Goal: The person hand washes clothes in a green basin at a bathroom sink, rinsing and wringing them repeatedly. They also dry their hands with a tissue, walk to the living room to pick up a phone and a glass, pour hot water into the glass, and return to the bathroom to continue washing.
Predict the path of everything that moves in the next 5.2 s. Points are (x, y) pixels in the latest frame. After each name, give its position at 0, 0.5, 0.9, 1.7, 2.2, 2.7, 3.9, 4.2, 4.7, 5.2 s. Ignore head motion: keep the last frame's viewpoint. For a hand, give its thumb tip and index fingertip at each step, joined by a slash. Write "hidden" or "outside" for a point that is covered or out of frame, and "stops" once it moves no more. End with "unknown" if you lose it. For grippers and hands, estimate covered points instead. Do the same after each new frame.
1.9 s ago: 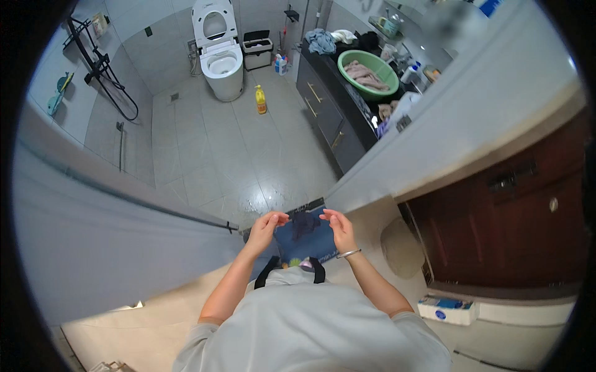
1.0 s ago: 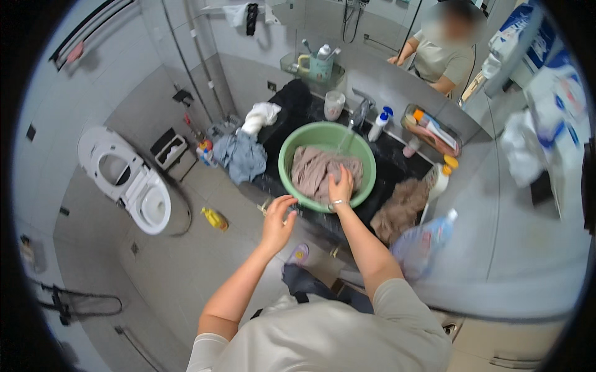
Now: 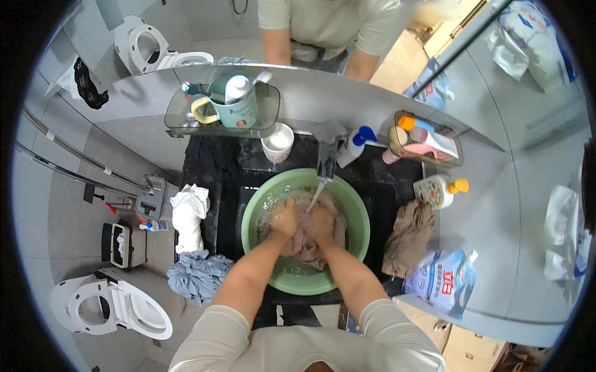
pink garment with drawstring: (303, 231) (300, 224) (302, 225) (309, 223) (306, 230) (301, 238) (301, 241) (301, 241) (304, 247) (340, 222)
left hand: (293, 213)/(291, 202) (275, 184)/(286, 195) (299, 221)/(294, 208) (307, 191)/(306, 167) (306, 202)/(302, 174) (298, 219)/(293, 211) (294, 222)/(290, 216) (294, 219)/(291, 213) (287, 227)/(290, 210) (300, 257)/(296, 212)
right hand: (311, 210)/(315, 206) (309, 243)/(308, 231) (310, 224)/(325, 210) (310, 226)/(313, 215) (315, 216)/(331, 198) (316, 221)/(327, 210) (306, 225)/(317, 218) (304, 225)/(319, 210) (314, 235)/(328, 214) (394, 219)/(360, 201)

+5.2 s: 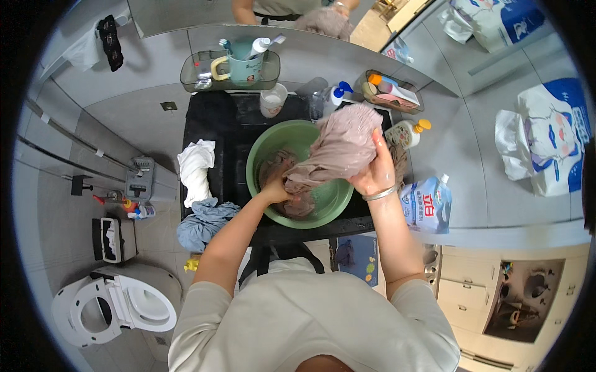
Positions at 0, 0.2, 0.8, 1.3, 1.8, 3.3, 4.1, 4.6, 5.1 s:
pink garment with drawstring: (331, 153) (341, 140) (303, 167) (351, 129) (303, 169) (308, 171) (316, 153) (310, 164) (313, 164)
left hand: (296, 200)/(288, 161) (301, 187)/(296, 169) (312, 158)/(307, 127) (389, 143)/(390, 113) (291, 144)/(283, 146) (324, 145)/(321, 133) (307, 137)/(299, 120) (292, 168)/(293, 164) (317, 200)/(329, 182)
right hand: (376, 128)/(349, 121) (402, 115)/(368, 100) (327, 169)/(318, 172) (291, 158)/(297, 143) (325, 163)/(330, 150) (313, 187)/(331, 153) (336, 144)/(324, 135) (336, 155)/(318, 149) (340, 164)/(308, 167)

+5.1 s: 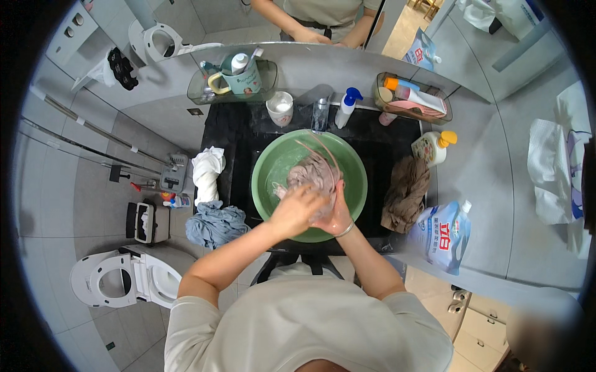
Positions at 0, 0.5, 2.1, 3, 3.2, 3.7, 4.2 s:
pink garment with drawstring: (313, 179) (313, 191) (317, 185) (301, 193) (305, 189) (306, 179) (312, 182)
left hand: (313, 217)/(325, 200) (292, 185)/(287, 163) (270, 154)/(279, 148) (294, 149)/(278, 145) (300, 150)/(283, 144) (269, 138)/(281, 131) (286, 179)/(283, 153)
right hand: (343, 182)/(309, 181) (319, 194)/(303, 189) (332, 190)/(312, 190) (309, 192)/(318, 174) (306, 199)/(324, 169) (333, 187)/(306, 191) (331, 197)/(311, 193)

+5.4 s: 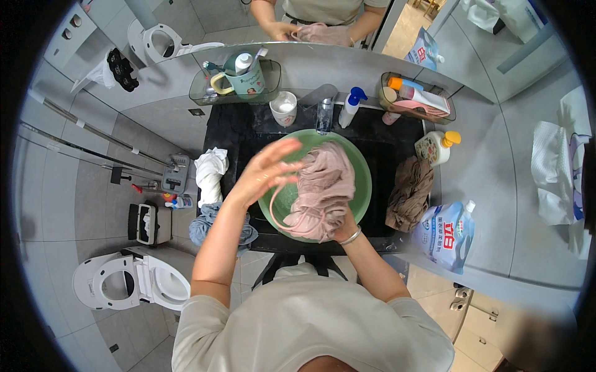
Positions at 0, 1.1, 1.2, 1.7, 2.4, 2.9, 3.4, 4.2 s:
pink garment with drawstring: (321, 189) (308, 194) (310, 196) (312, 202) (326, 206) (316, 191) (314, 194) (390, 218)
left hand: (288, 165)/(293, 141) (316, 156)/(303, 144) (317, 156)/(304, 142) (327, 160)/(317, 147) (321, 216)/(324, 179) (311, 164)/(308, 169) (310, 167)/(306, 168) (380, 167)/(371, 149)
right hand: (338, 191)/(318, 186) (313, 204)/(313, 188) (318, 200)/(313, 194) (324, 199)/(311, 203) (331, 181)/(321, 173) (329, 185)/(325, 184) (325, 189)/(325, 191) (401, 238)/(397, 235)

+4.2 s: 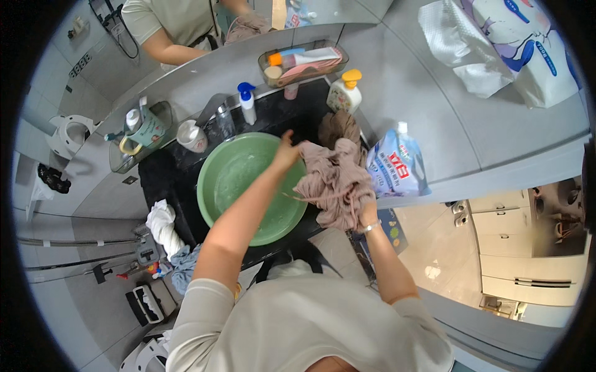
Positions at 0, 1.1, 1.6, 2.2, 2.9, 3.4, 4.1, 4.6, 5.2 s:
pink garment with drawstring: (335, 181) (334, 131) (326, 139) stops
brown garment: (337, 127) (257, 178) (249, 192) (251, 182) (249, 180) (260, 172) (253, 183) (257, 178) (236, 184)
left hand: (305, 141)/(290, 130) (249, 182)/(239, 174) (257, 196)/(239, 172) (262, 193)/(246, 171) (236, 171)/(238, 171) (221, 191)/(220, 187) (251, 179)/(247, 177) (250, 196)/(250, 187) (211, 178)/(212, 168)
right hand: (355, 194)/(349, 193) (349, 139)/(351, 130) (349, 154)/(348, 128) (264, 182)/(265, 167) (259, 186)/(268, 185) (284, 177)/(278, 165) (258, 179)/(258, 162) (263, 181)/(261, 160) (263, 194)/(268, 193)

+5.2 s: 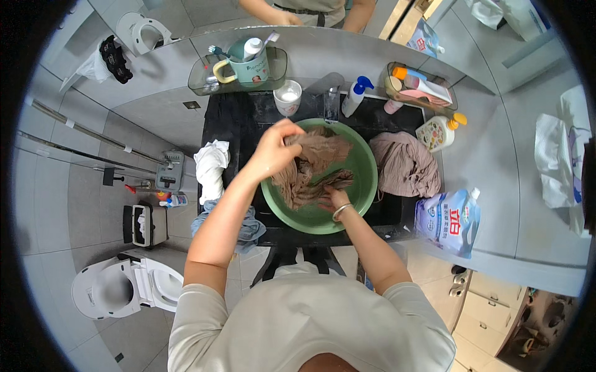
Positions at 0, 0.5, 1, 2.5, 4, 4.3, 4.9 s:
brown garment: (312, 165) (318, 179) (313, 180) (319, 180) (320, 189) (315, 176) (317, 182)
left hand: (298, 148)/(302, 139) (321, 165)/(324, 152) (311, 175)/(303, 155) (319, 169)/(313, 164) (318, 169)/(316, 164) (302, 157)/(295, 148) (309, 181)/(315, 169)
right hand: (324, 184)/(325, 185) (325, 183)/(331, 177) (321, 168)/(328, 152) (323, 167)/(332, 162) (325, 160)/(334, 161) (336, 188)/(341, 166) (323, 188)/(323, 162)

